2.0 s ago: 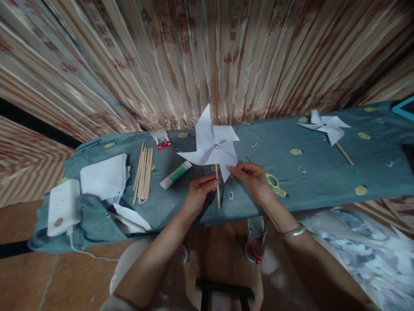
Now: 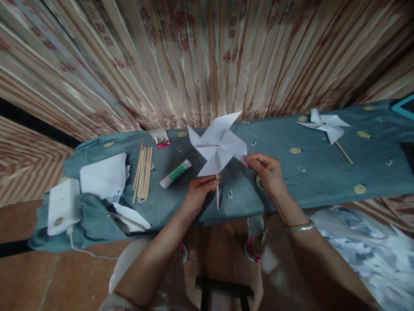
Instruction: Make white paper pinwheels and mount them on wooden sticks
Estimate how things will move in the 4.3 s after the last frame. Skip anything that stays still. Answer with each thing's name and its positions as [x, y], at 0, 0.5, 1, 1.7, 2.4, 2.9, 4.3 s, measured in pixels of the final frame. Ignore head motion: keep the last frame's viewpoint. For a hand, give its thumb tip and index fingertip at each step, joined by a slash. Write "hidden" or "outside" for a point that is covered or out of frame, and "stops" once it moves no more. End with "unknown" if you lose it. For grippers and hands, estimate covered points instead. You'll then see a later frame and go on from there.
right hand: [244, 158]/[245, 164] [231, 169]/[238, 177] [223, 175]/[227, 183] [215, 178]/[217, 184] [210, 180]/[212, 186] [211, 183]/[219, 191] [218, 187]/[226, 198]

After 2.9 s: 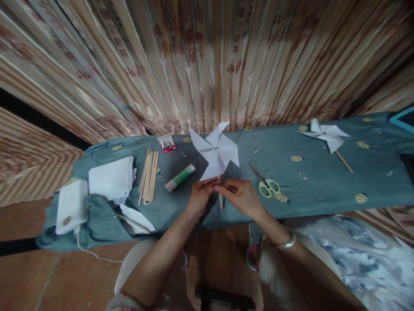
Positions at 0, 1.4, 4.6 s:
right hand: [215, 188]/[223, 196] [221, 192]/[229, 203] unknown

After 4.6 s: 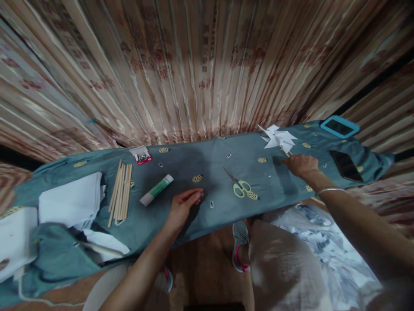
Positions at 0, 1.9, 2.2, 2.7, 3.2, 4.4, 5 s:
left hand: [203, 193]/[202, 190] [114, 289]/[119, 295] [87, 217]/[84, 212] [87, 220]/[92, 213] [81, 217]/[88, 214] [75, 217]/[81, 215] [73, 217]/[77, 217]

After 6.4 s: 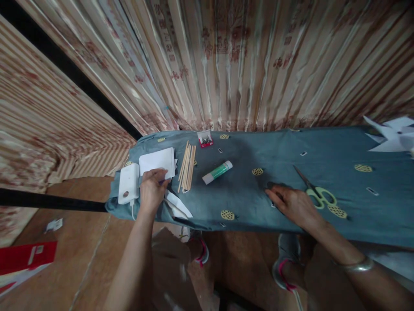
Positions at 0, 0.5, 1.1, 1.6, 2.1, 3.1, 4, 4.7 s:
square white paper sheet: [157, 162] [157, 162] [157, 162] [157, 162] [156, 162] [164, 159] [277, 195] [273, 197]
left hand: [167, 178]/[167, 171] [165, 176]/[167, 175] [165, 175]/[164, 175] [164, 175]/[162, 176] [162, 174]/[163, 177] [173, 172]/[174, 171] [258, 219]/[263, 216] [248, 209]/[256, 206]
right hand: [267, 191]/[273, 200] [267, 191]/[274, 201] [267, 191]/[274, 201] [267, 191]/[274, 201] [268, 191]/[274, 201] [267, 191]/[274, 201] [311, 189]/[298, 183] [285, 208]/[280, 196]

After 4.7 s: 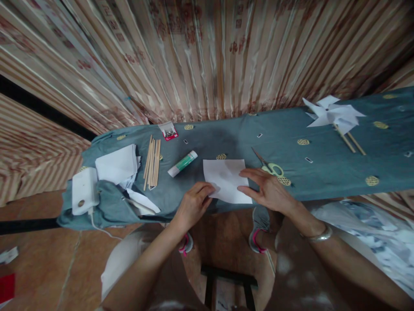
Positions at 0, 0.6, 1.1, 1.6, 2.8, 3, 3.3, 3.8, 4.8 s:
square white paper sheet: [226, 181] [226, 161] [224, 181] [221, 175] [211, 172] [211, 171] [211, 171] [216, 171] [216, 173]
left hand: [210, 195]/[217, 191] [197, 166]/[196, 168] [204, 182]/[199, 176] [194, 185]/[192, 175] [222, 205]/[218, 181] [223, 205]/[219, 181] [223, 205]/[218, 182] [220, 205]/[216, 183] [197, 208]/[196, 190]
right hand: [241, 188]/[238, 178] [269, 157]/[252, 161] [252, 206]/[236, 183] [238, 187]/[234, 188] [220, 163]/[217, 160] [220, 162]/[217, 159] [219, 162]/[216, 159] [231, 174]/[233, 158] [232, 170]/[229, 163]

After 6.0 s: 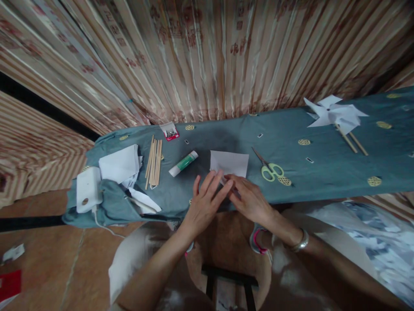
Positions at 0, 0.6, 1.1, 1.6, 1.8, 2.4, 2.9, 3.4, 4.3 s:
square white paper sheet: [228, 168] [223, 177] [221, 180] stops
left hand: [216, 195]/[229, 180] [213, 192]/[219, 189] [211, 198]/[213, 197] [206, 194]/[203, 181] [205, 193]/[203, 180] [204, 192]/[205, 183] [204, 191]/[206, 189] [217, 200]/[223, 187] [191, 212]/[199, 201]
right hand: [230, 188]/[224, 185] [248, 188]/[227, 180] [238, 185]/[234, 186] [232, 175]/[233, 176] [231, 173]/[232, 175] [228, 172]/[230, 174] [228, 172]/[230, 173] [227, 174]/[226, 168] [248, 174]/[249, 162]

